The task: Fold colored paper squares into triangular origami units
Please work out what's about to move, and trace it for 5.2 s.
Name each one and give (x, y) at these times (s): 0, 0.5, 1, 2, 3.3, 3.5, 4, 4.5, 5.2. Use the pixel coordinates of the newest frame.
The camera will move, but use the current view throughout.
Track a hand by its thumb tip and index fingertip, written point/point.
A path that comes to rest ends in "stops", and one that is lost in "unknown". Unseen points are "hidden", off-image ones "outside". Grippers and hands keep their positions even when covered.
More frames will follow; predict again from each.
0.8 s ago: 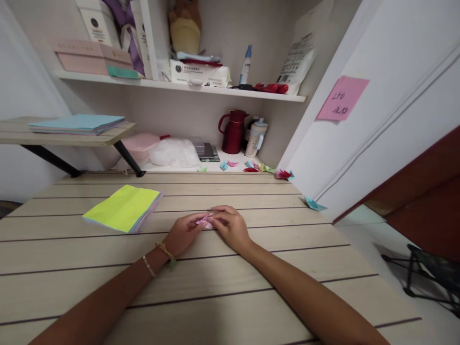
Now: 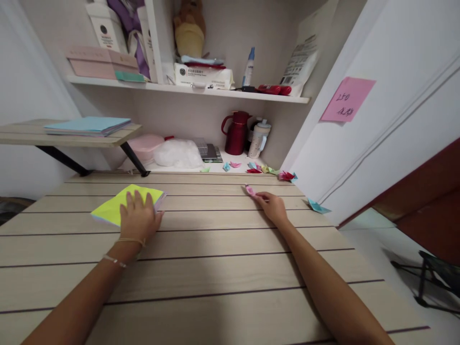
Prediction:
yellow paper square: (125, 203) (154, 192) (204, 205) (204, 200) (213, 204) (215, 205) (214, 218) (198, 225) (205, 218)
left hand: (162, 212)/(154, 198) (158, 202)/(155, 203) (191, 203)/(190, 202) (188, 206)/(189, 194) (205, 230)/(203, 218) (204, 221)/(202, 209) (198, 212)/(201, 204) (198, 216)/(195, 206) (203, 224)/(189, 196)

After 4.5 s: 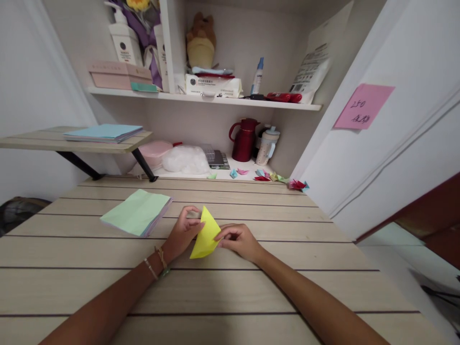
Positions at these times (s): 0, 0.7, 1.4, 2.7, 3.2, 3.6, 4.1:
yellow paper square: (206, 235) (214, 227) (215, 230) (216, 232) (215, 227) stops
left hand: (206, 224)/(202, 214) (211, 233)/(196, 202) (212, 231)/(205, 207) (209, 228)/(208, 225) (209, 229)/(209, 220) (214, 247)/(213, 224) (206, 222)/(204, 219)
right hand: (218, 248)/(216, 242) (221, 227)/(221, 219) (219, 230)/(217, 219) (227, 226)/(227, 224) (226, 231)/(223, 217) (227, 224)/(226, 218) (223, 233)/(220, 226)

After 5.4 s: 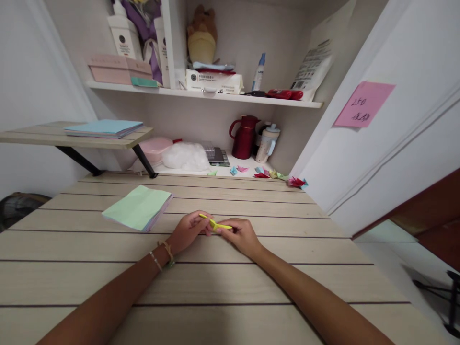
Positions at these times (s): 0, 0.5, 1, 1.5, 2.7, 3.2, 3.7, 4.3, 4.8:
yellow paper square: (215, 224) (215, 225) (212, 224) (213, 229) (216, 232) (221, 227) (222, 227) (215, 224) (216, 236)
left hand: (210, 221)/(212, 221) (211, 224)/(211, 221) (215, 233)/(211, 218) (213, 231)/(210, 230) (213, 225)/(213, 216) (216, 235)/(212, 223) (214, 235)/(215, 225) (212, 232)/(210, 224) (215, 230)/(214, 218)
right hand: (218, 231)/(215, 228) (220, 229)/(217, 219) (219, 230)/(214, 224) (221, 231)/(214, 233) (226, 227)/(224, 224) (225, 224)/(224, 219) (227, 224)/(224, 222) (222, 232)/(220, 225) (222, 227)/(219, 225)

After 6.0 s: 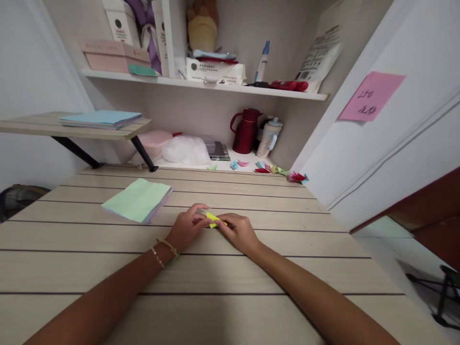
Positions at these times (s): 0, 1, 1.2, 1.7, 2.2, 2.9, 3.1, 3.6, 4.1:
left hand: (212, 221)/(209, 211) (215, 224)/(220, 217) (212, 223)/(213, 219) (215, 227)/(211, 221) (211, 225)/(216, 222) (213, 221)/(213, 212) stops
right hand: (219, 224)/(212, 220) (222, 223)/(218, 218) (224, 220)/(221, 216) (216, 227)/(214, 219) (218, 225)/(216, 222) (219, 223)/(218, 220) (220, 223)/(217, 218) (218, 225)/(215, 223) (222, 217)/(220, 216)

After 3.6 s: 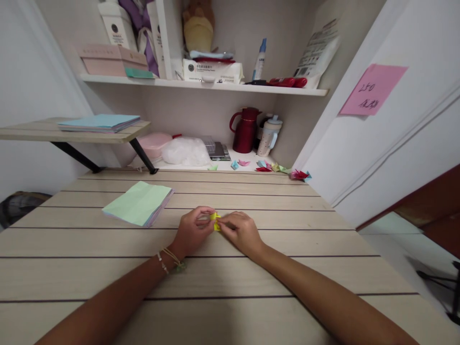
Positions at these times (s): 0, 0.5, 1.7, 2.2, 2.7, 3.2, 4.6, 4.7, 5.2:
yellow paper square: (216, 221) (221, 218) (215, 219) (213, 213) (239, 193) (295, 178) hidden hidden hidden
light green paper square: (138, 203) (138, 203) (138, 203) (138, 203) (132, 202) (192, 197) (216, 215) (222, 219) (213, 203)
left hand: (215, 223)/(214, 214) (217, 225)/(216, 212) (215, 219)/(213, 216) (207, 209)/(211, 203) (169, 206)/(160, 193) (185, 214)/(195, 210) (204, 219)/(205, 213) (203, 219)/(205, 213) (202, 213)/(199, 215)
right hand: (220, 226)/(217, 224) (224, 218)/(222, 216) (219, 225)/(220, 218) (225, 218)/(225, 214) (249, 199)/(249, 198) (288, 189)/(290, 189) (229, 220)/(225, 209) (233, 214)/(229, 210) (231, 212)/(231, 211)

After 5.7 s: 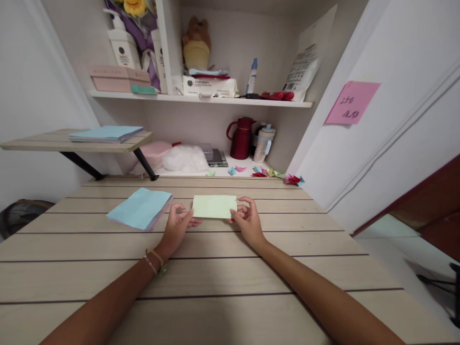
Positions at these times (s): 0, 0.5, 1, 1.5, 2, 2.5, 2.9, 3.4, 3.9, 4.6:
light green paper square: (214, 206) (203, 212) (221, 214) (207, 207) (208, 206) (215, 213) (216, 217) (210, 211) (210, 215) (215, 225)
left hand: (196, 213)/(188, 210) (203, 223)/(203, 217) (208, 229)/(209, 218) (206, 224)/(205, 221) (205, 219)/(194, 204) (206, 221)/(209, 232) (211, 230)/(209, 210) (209, 229)/(209, 224) (207, 222)/(202, 211) (209, 227)/(208, 224)
right hand: (233, 211)/(239, 201) (215, 240)/(213, 212) (221, 223)/(218, 223) (219, 232)/(219, 222) (223, 224)/(226, 212) (222, 226)/(224, 223) (219, 234)/(224, 201) (223, 221)/(223, 221) (222, 222)/(221, 222) (222, 224)/(220, 226)

